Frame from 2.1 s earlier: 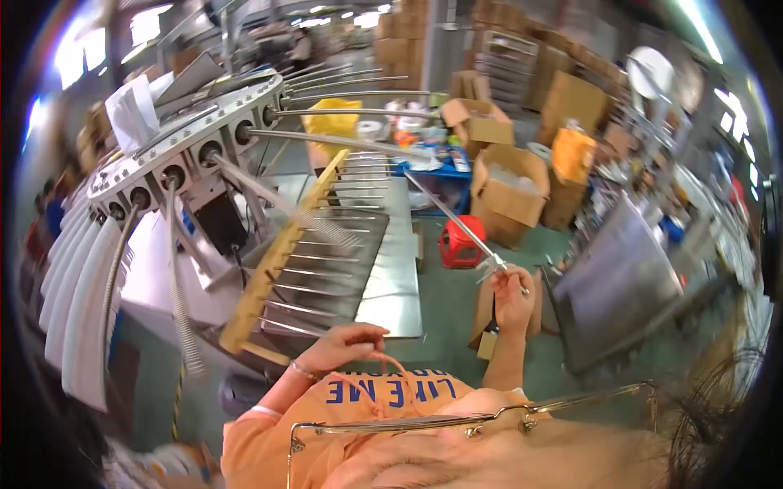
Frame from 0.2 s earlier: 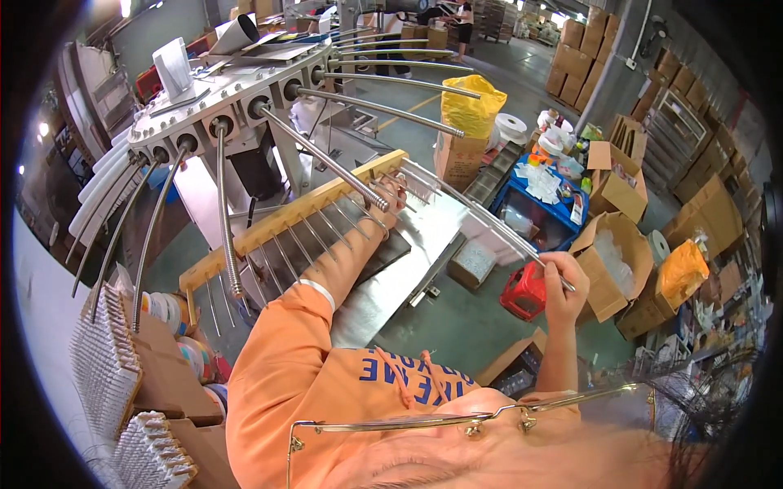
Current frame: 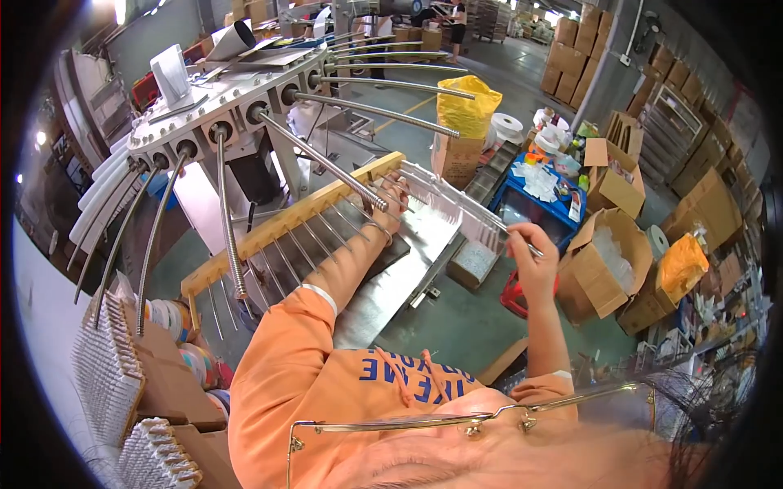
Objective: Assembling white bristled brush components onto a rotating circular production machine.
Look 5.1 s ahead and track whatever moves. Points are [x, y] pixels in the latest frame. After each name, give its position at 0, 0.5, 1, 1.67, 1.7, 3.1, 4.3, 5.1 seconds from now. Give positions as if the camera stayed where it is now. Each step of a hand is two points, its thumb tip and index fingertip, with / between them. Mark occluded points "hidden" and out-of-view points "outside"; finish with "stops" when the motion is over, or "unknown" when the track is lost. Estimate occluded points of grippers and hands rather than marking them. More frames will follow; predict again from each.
metal transfer rod: [472, 205] [498, 226] [508, 284] [470, 341] [472, 342] [463, 336] [323, 275] [305, 270]
empty wooden peg rack: [294, 225] [294, 225] [294, 225] [294, 225] [294, 225] [294, 225] [294, 225] [272, 225]
row of white bristle pieces: [462, 210] [497, 244] [509, 308] [470, 361] [471, 363] [458, 359] [323, 297] [320, 280]
left hand: [399, 180]/[402, 176] [442, 216]/[448, 201] [491, 299]/[484, 292] [502, 328]/[495, 315] [500, 338]/[498, 327] [415, 283]/[403, 264] [282, 299]/[277, 290] [189, 267]/[181, 252]
right hand: [517, 238]/[512, 233] [560, 270]/[557, 262] [561, 338]/[562, 330] [531, 372]/[532, 362] [531, 372]/[532, 362] [542, 373]/[543, 365] [387, 250]/[387, 245] [453, 154]/[435, 152]

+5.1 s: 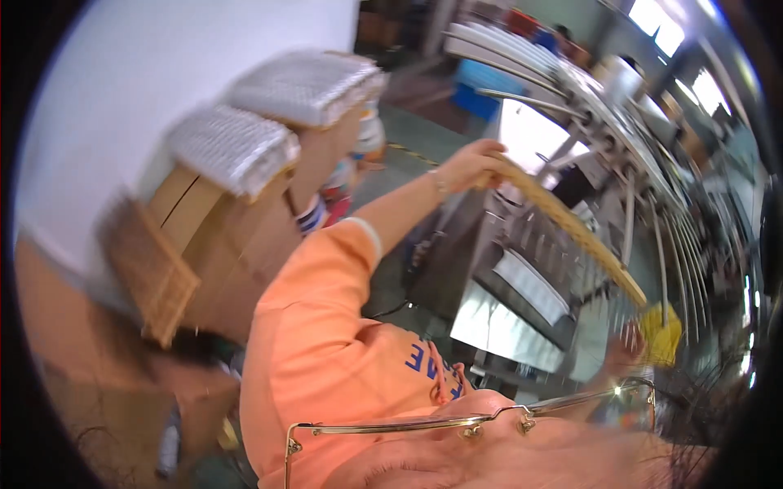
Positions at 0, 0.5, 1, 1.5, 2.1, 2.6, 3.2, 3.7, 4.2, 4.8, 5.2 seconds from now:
empty wooden peg rack: [565, 235] [365, 272] [175, 230] [166, 234] stops
wooden peg rack with white bristles: [218, 165] [218, 165] [218, 165] [217, 170] [210, 214] [232, 241] [244, 224] [278, 232] [421, 292] [551, 272] [553, 270]
left hand: [502, 169]/[503, 155] [284, 306]/[286, 303] [225, 259]/[231, 259] [214, 282]/[213, 272] [224, 272]/[241, 271] [240, 320]/[241, 312] [240, 315]/[249, 319] [229, 298]/[244, 305] [281, 222]/[296, 225] [472, 174]/[480, 185] [469, 191]/[474, 195]
right hand: [639, 349]/[636, 334] [476, 305]/[483, 277] [268, 261]/[263, 250] [251, 187]/[254, 181] [229, 274]/[230, 269] [157, 150]/[154, 143] [236, 84]/[243, 78] [298, 150]/[301, 125] [547, 362]/[548, 378] [622, 339]/[618, 354] [626, 325]/[625, 339]

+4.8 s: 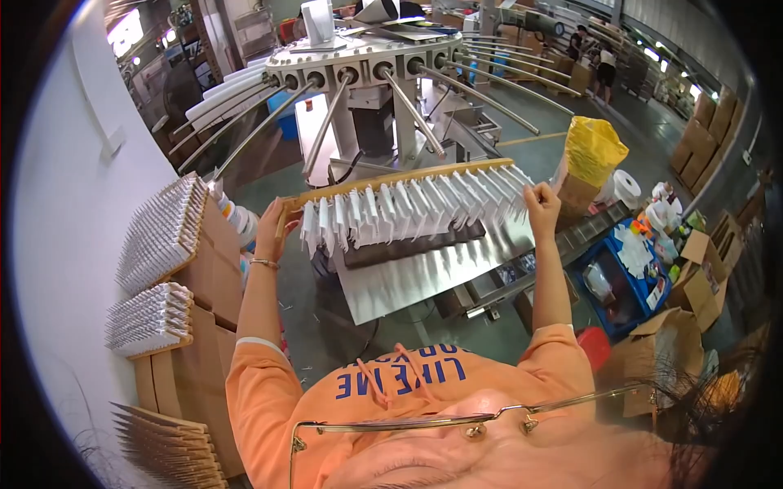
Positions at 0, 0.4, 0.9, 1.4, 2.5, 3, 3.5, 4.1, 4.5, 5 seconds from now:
metal transfer rod: [403, 211] [403, 211] [403, 211] [403, 211] [403, 211] [412, 235] [389, 283] [386, 312] [363, 309] [347, 305]
wooden peg rack with white bristles: [401, 202] [403, 197] [400, 199] [398, 176] [376, 191] stops
row of white bristle pieces: [404, 222] [404, 222] [404, 222] [404, 222] [404, 222] [417, 247] [397, 291] [390, 339] [368, 336] [340, 314]
left hand: [275, 198]/[291, 197] [279, 212]/[290, 209] [279, 211]/[291, 208] [251, 196]/[266, 194] [298, 241]/[302, 235] [354, 256]/[352, 251] [333, 277]/[343, 267] [312, 212]/[314, 208] [313, 252]/[313, 222] [314, 267]/[321, 238]
right hand: [527, 186]/[537, 200] [522, 172]/[533, 183] [526, 173]/[535, 186] [518, 159]/[528, 171] [494, 220]/[496, 213] [474, 219]/[475, 214] [481, 296]/[476, 298] [434, 407]/[429, 400] [401, 407]/[391, 398] [387, 390]/[391, 378]

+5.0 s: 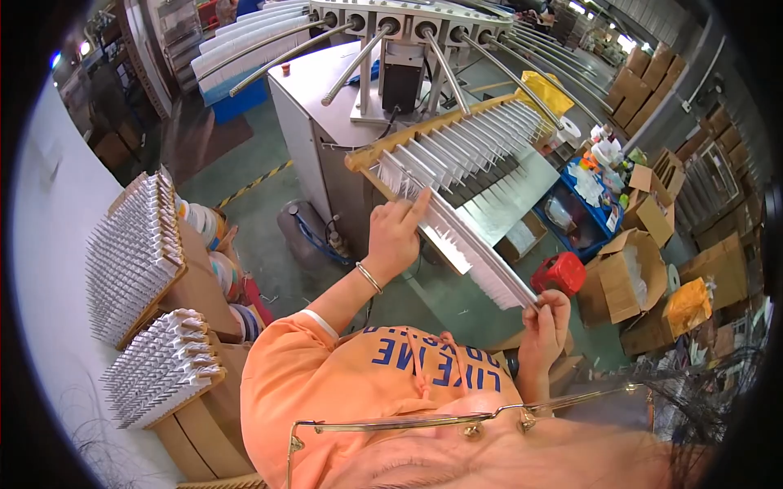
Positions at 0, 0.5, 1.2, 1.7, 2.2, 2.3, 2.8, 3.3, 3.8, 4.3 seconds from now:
metal transfer rod: [483, 248] [494, 274] [276, 189] [261, 126] [280, 131] [279, 144] [160, 194] [190, 124] [253, 58] [263, 57]
row of white bristle pieces: [477, 259] [484, 288] [279, 198] [273, 143] [288, 148] [287, 158] [167, 184] [193, 113] [251, 63] [263, 64]
left hand: [408, 227]/[426, 193] [418, 230]/[428, 217] [241, 150]/[246, 146] [245, 104]/[247, 101] [290, 103]/[292, 103] [294, 107]/[298, 107] [228, 121]/[214, 115] [289, 87]/[288, 55] [289, 129]/[286, 124] [288, 130]/[284, 128]
right hand: [542, 306]/[543, 295] [567, 308]/[568, 301] [325, 261]/[321, 250] [302, 176]/[298, 175] [297, 182]/[294, 187] [293, 210]/[291, 213] [122, 328]/[130, 318] [118, 209]/[126, 202] [161, 126]/[185, 127] [187, 121]/[198, 134]

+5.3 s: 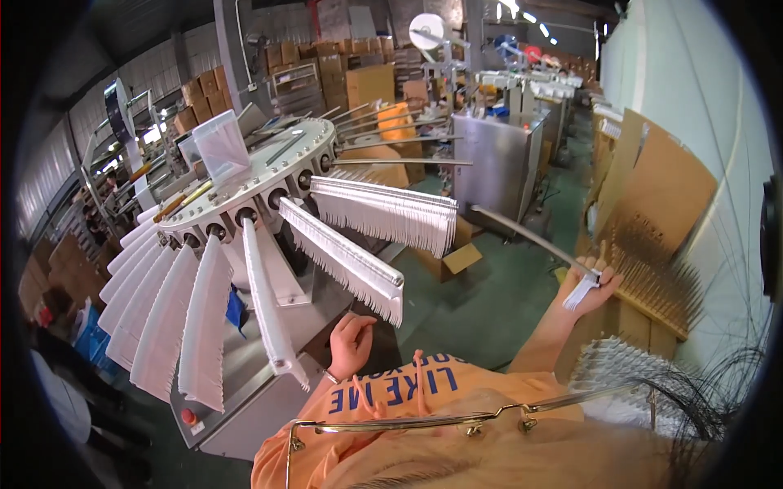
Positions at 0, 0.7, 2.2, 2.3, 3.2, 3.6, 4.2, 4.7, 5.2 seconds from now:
metal transfer rod: [536, 240] [420, 193] [426, 194] [427, 191] [419, 184] [435, 169] [444, 160] [436, 224] [497, 229]
row of white bristle pieces: hidden hidden [419, 222] [421, 218] [415, 208] [433, 190] [441, 178] [441, 245] [494, 243]
left hand: [367, 327]/[371, 325] [378, 269]/[374, 264] [408, 234]/[399, 232] [411, 230]/[401, 227] [416, 220]/[399, 202] [427, 181]/[415, 174] [448, 171]/[446, 161] [398, 262]/[397, 253] [423, 233]/[425, 226]
right hand: [623, 275]/[600, 285] [470, 169]/[462, 177] [445, 169]/[444, 169] [447, 166]/[446, 166] [437, 164]/[433, 163] [441, 155]/[438, 151] [439, 144]/[438, 143] [475, 190]/[469, 185] [561, 222]/[557, 220]

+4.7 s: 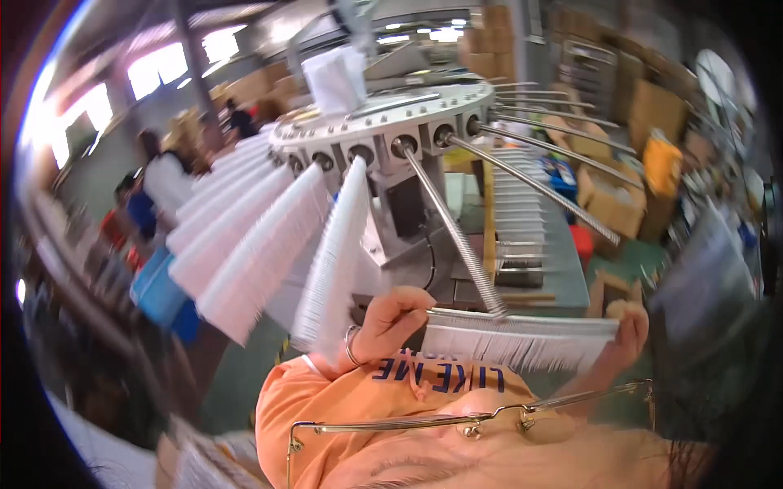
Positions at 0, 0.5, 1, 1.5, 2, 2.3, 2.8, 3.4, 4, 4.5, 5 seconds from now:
metal transfer rod: [524, 320] [532, 414] [585, 450] [581, 352] [503, 232] [501, 228] [513, 248] [639, 450] [585, 232] [580, 248] [587, 245]
row of white bristle pieces: [520, 342] [506, 420] [529, 461] [490, 368] [447, 246] [445, 238] [444, 247] [432, 245] stops
left hand: [420, 314]/[429, 305] [450, 318]/[456, 314] [493, 325]/[534, 323] [440, 243]/[430, 189] [411, 305]/[412, 296] [406, 303]/[412, 298] [401, 302]/[407, 302] [417, 313]/[423, 312] [461, 306]/[465, 304] [477, 278]/[471, 278] [499, 274]/[496, 277]
right hand: [626, 324]/[627, 311] outside/[605, 484] unknown

